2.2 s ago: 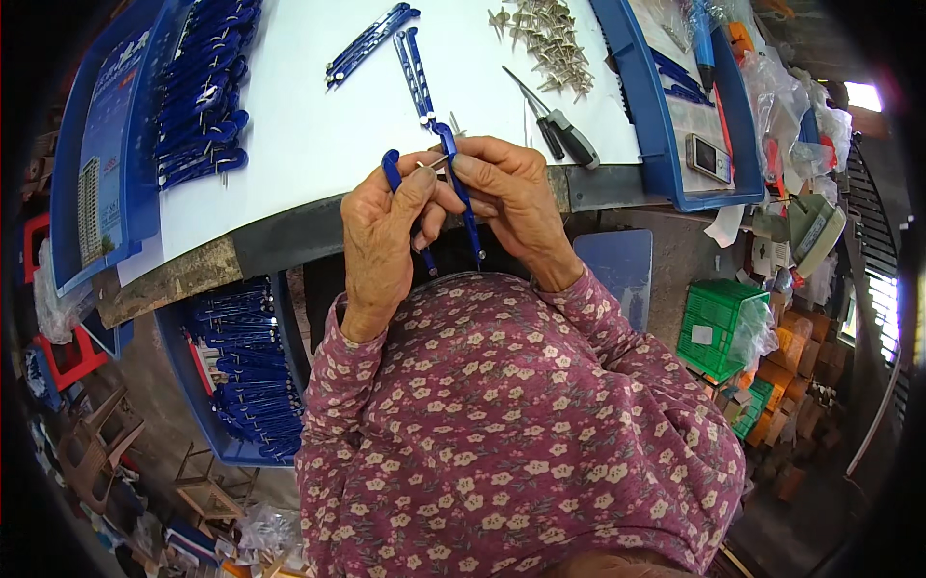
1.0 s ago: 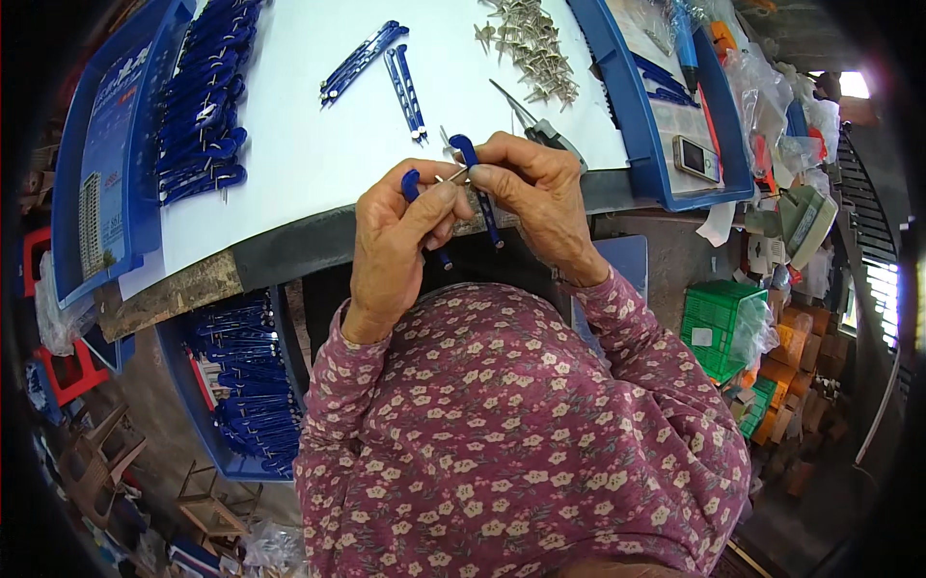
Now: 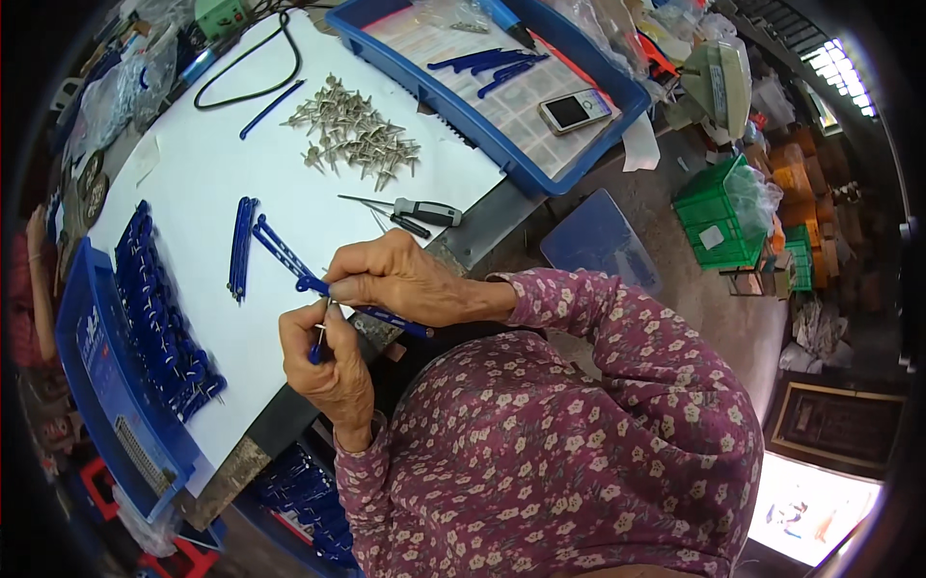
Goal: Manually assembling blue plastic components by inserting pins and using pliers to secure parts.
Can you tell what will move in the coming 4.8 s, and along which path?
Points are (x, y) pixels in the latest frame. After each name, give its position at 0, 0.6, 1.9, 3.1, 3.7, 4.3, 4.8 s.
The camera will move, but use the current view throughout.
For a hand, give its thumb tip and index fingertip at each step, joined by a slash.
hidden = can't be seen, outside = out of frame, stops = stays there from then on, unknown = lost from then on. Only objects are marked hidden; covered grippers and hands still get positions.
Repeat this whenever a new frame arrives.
blue plastic compass leg: (317, 351) (305, 361) (307, 365) (298, 324) (294, 332) (290, 356) (321, 366)
blue plastic compass leg: (365, 308) (316, 305) (320, 313) (383, 299) (378, 309) (379, 349) (363, 311)
metal threaded pin with wheel: (324, 318) (326, 323) (327, 328) hidden hidden hidden (338, 338)
left hand: (333, 308)/(334, 313) (327, 325)/(325, 324) (332, 325)/(331, 325) (328, 299)/(327, 304) (326, 303)/(325, 311) (320, 324)/(319, 338) (343, 327)/(340, 337)
right hand: (341, 298)/(337, 297) (340, 312)/(330, 306) (347, 312)/(330, 305) (364, 292)/(328, 274) (358, 302)/(325, 283) (362, 321)/(319, 303) (368, 321)/(361, 313)

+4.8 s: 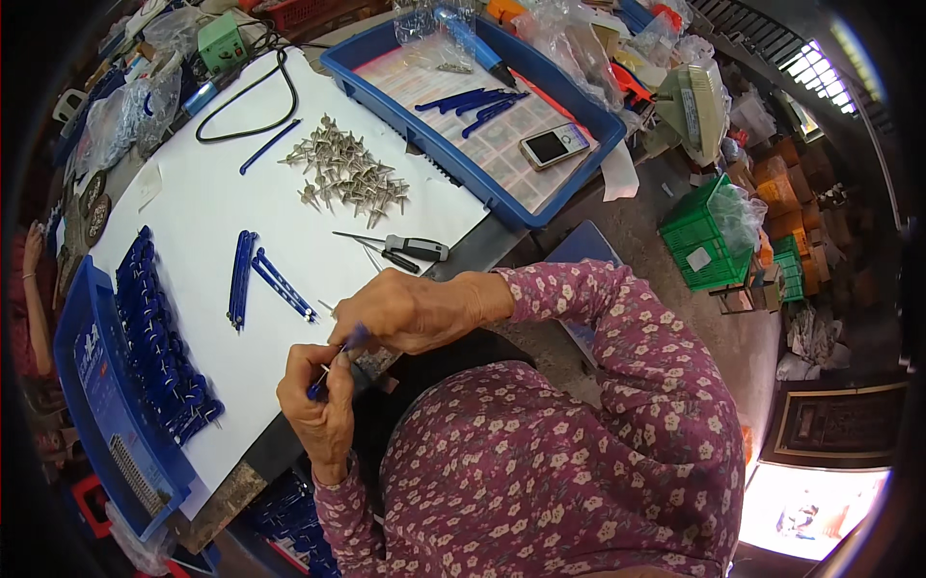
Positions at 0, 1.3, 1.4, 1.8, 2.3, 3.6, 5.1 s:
blue plastic compass leg: (315, 390) (295, 355) (296, 353) (301, 349) (324, 335) (311, 334) (266, 355)
blue plastic compass leg: (354, 338) (293, 297) (298, 295) (336, 312) (366, 334) (383, 312) (296, 305)
metal threaded pin with wheel: (331, 364) (309, 345) (309, 343) (314, 342) hidden (325, 329) (279, 342)
left hand: (337, 354)/(333, 363) (323, 325)/(323, 330) (324, 323)/(324, 328) (330, 322)/(328, 328) (340, 324)/(332, 324) (341, 313)/(338, 322) (295, 316)/(293, 322)
right hand: (360, 348)/(353, 341) (352, 314)/(319, 309) (357, 318)/(320, 310) (367, 311)/(325, 303) (335, 304)/(359, 316) (379, 305)/(340, 298) (315, 316)/(338, 334)

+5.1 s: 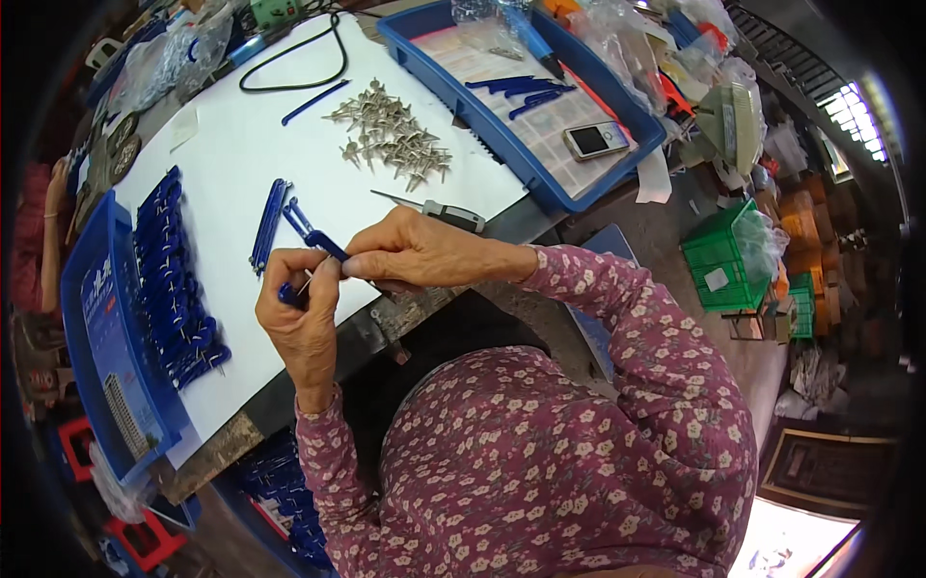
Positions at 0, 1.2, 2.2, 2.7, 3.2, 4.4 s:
blue plastic compass leg: (291, 296) (315, 286) (304, 291) (316, 286) (359, 298) (341, 318)
blue plastic compass leg: (331, 249) (341, 212) (352, 312) (365, 306) (396, 271) (389, 264)
metal threaded pin with wheel: (307, 285) (335, 277) hidden hidden (353, 260) (352, 279)
left hand: (328, 260)/(325, 266) (357, 262)/(351, 263) (310, 286)/(323, 285) (323, 273)/(333, 270) (353, 284)/(357, 248) (348, 281)/(360, 271)
right hand: (350, 261)/(370, 285) (369, 205)/(338, 240) (346, 334)/(368, 328) (350, 314)/(364, 320) (391, 264)/(388, 284) (412, 236)/(384, 296)

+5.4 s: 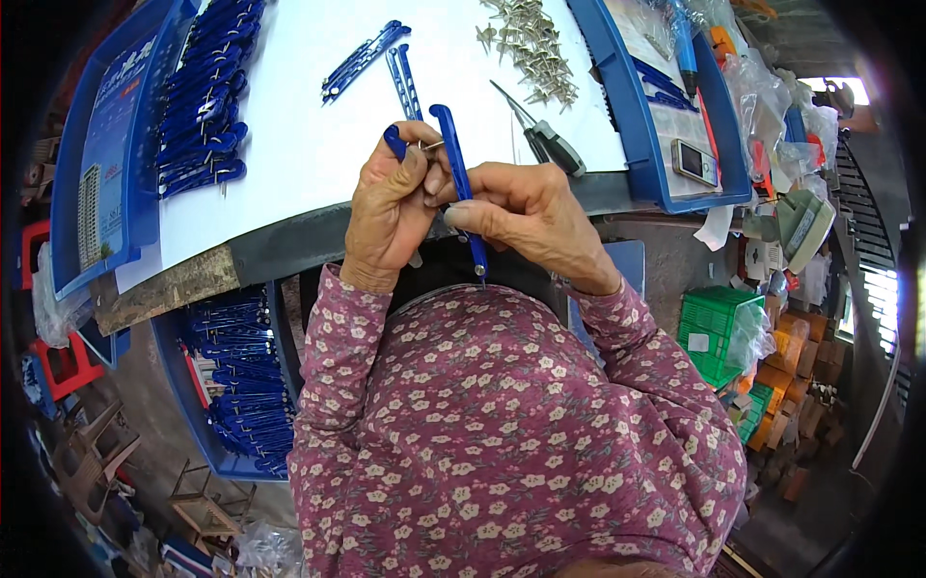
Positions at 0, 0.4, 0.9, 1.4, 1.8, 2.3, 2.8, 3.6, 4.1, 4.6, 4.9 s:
blue plastic compass leg: (396, 144) (407, 144) (413, 196) (387, 200) (365, 207) (370, 206) (351, 207) (363, 210) (275, 246) (254, 252) (334, 225)
blue plastic compass leg: (462, 188) (456, 191) (462, 188) (431, 228) (406, 230) (387, 240) (365, 240) (376, 243) (292, 272) (269, 274) (348, 250)
metal threaded pin with wheel: (425, 147) (428, 152) (425, 151) (421, 184) (400, 200) (396, 214) (388, 217) (402, 217) (310, 243) (287, 247) (371, 227)
left hand: (415, 147)/(434, 135) (415, 148)/(435, 135) (410, 157)/(425, 138) (394, 237)/(390, 225) (386, 275)/(367, 265) (361, 261)/(349, 248) (323, 253)/(318, 234) (327, 253)/(327, 238) (251, 288)/(249, 277) (236, 291)/(234, 279) (300, 265)/(295, 256)
right hand: (456, 214)/(442, 203) (446, 217)/(437, 196) (452, 211)/(439, 205) (438, 208)/(423, 208) (416, 223)/(400, 228) (415, 227)/(407, 168) (404, 248)/(392, 181) (425, 251)/(398, 183) (335, 269)/(304, 216) (316, 273)/(285, 226) (387, 253)/(362, 198)

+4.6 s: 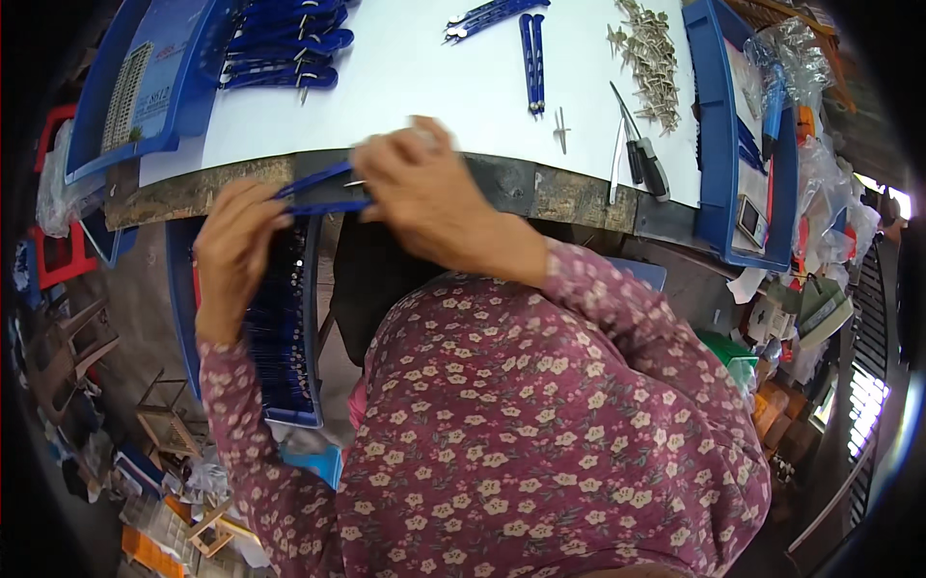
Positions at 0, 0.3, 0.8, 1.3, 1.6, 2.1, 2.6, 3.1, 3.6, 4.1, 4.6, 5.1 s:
blue plastic compass leg: (314, 179) (418, 174) (306, 184) (318, 172) (426, 171) (295, 187) (338, 182) (440, 178) (381, 184) (404, 176) (304, 180) (417, 175)
blue plastic compass leg: (326, 208) (426, 205) (315, 210) (325, 199) (431, 199) (306, 206) (348, 203) (443, 199) (388, 203) (404, 194) (307, 191) (414, 188)
metal threaded pin with wheel: (354, 184) (459, 188) (348, 187) (355, 180) (465, 183) (332, 183) (377, 185) (481, 191) (423, 190) (441, 187) (343, 180) (447, 186)
left hand: (280, 218)/(282, 205) (365, 207)/(364, 196) (271, 216)/(272, 203) (276, 207)/(281, 196) (365, 199)/(370, 193) (263, 219)/(264, 208) (300, 212)/(300, 202) (394, 200)/(393, 189) (333, 215)/(332, 203) (356, 194)/(360, 178) (267, 202)/(267, 181) (356, 181)/(373, 165)
right hand: (377, 219)/(360, 160) (462, 218)/(457, 154) (368, 213)/(355, 161) (373, 207)/(375, 170) (473, 208)/(469, 163) (364, 194)/(353, 168) (403, 202)/(395, 175) (494, 202)/(487, 171) (438, 201)/(432, 179) (457, 196)/(453, 173) (364, 192)/(354, 175) (457, 199)/(463, 174)

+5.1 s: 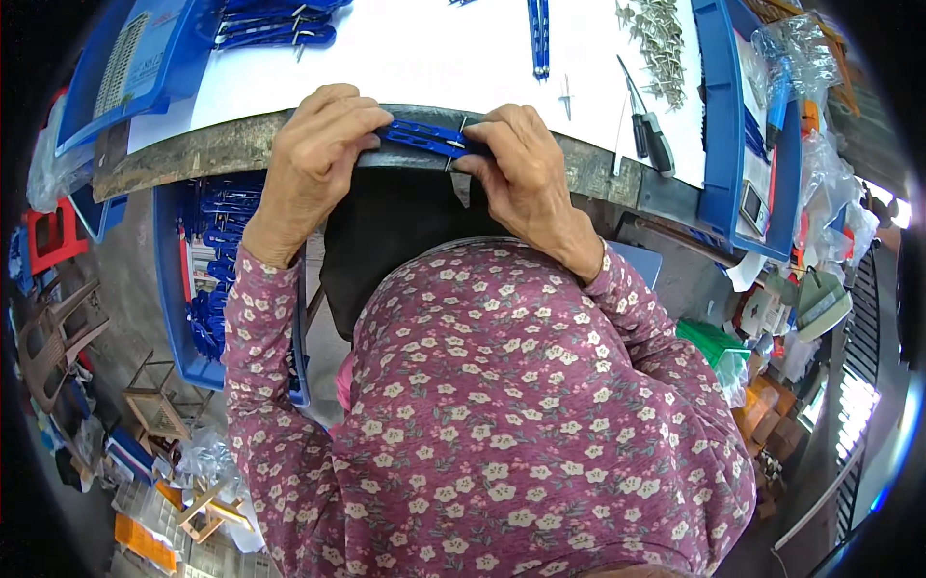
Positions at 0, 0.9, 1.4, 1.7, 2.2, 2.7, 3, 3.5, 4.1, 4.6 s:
blue plastic compass leg: (425, 130) (336, 112) (344, 144) (377, 167) (452, 80) (463, 79) (469, 85) (479, 83) stops
blue plastic compass leg: (421, 143) (335, 126) (351, 152) (389, 168) (467, 81) (477, 81) (485, 87) (493, 84) stops
metal threaded pin with wheel: (456, 143) (371, 121) (376, 134) (382, 127) (453, 40) (467, 37) (478, 41) (488, 41) stops
left hand: (360, 134)/(380, 116) (286, 128)/(301, 104) (305, 185)/(310, 156) (382, 198)/(382, 187) (470, 112)/(464, 106) (480, 111)/(475, 100) (485, 116)/(477, 103) (491, 117)/(483, 103) (483, 108)/(482, 98) (489, 106)/(485, 99)
right hand: (465, 159)/(472, 132) (384, 130)/(395, 115) (395, 135)/(385, 113) (410, 115)/(394, 94) (484, 52)/(470, 13) (478, 59)/(467, 28) (473, 56)/(465, 42) (494, 34)/(486, 66) (481, 33)/(481, 61) (491, 28)/(488, 52)

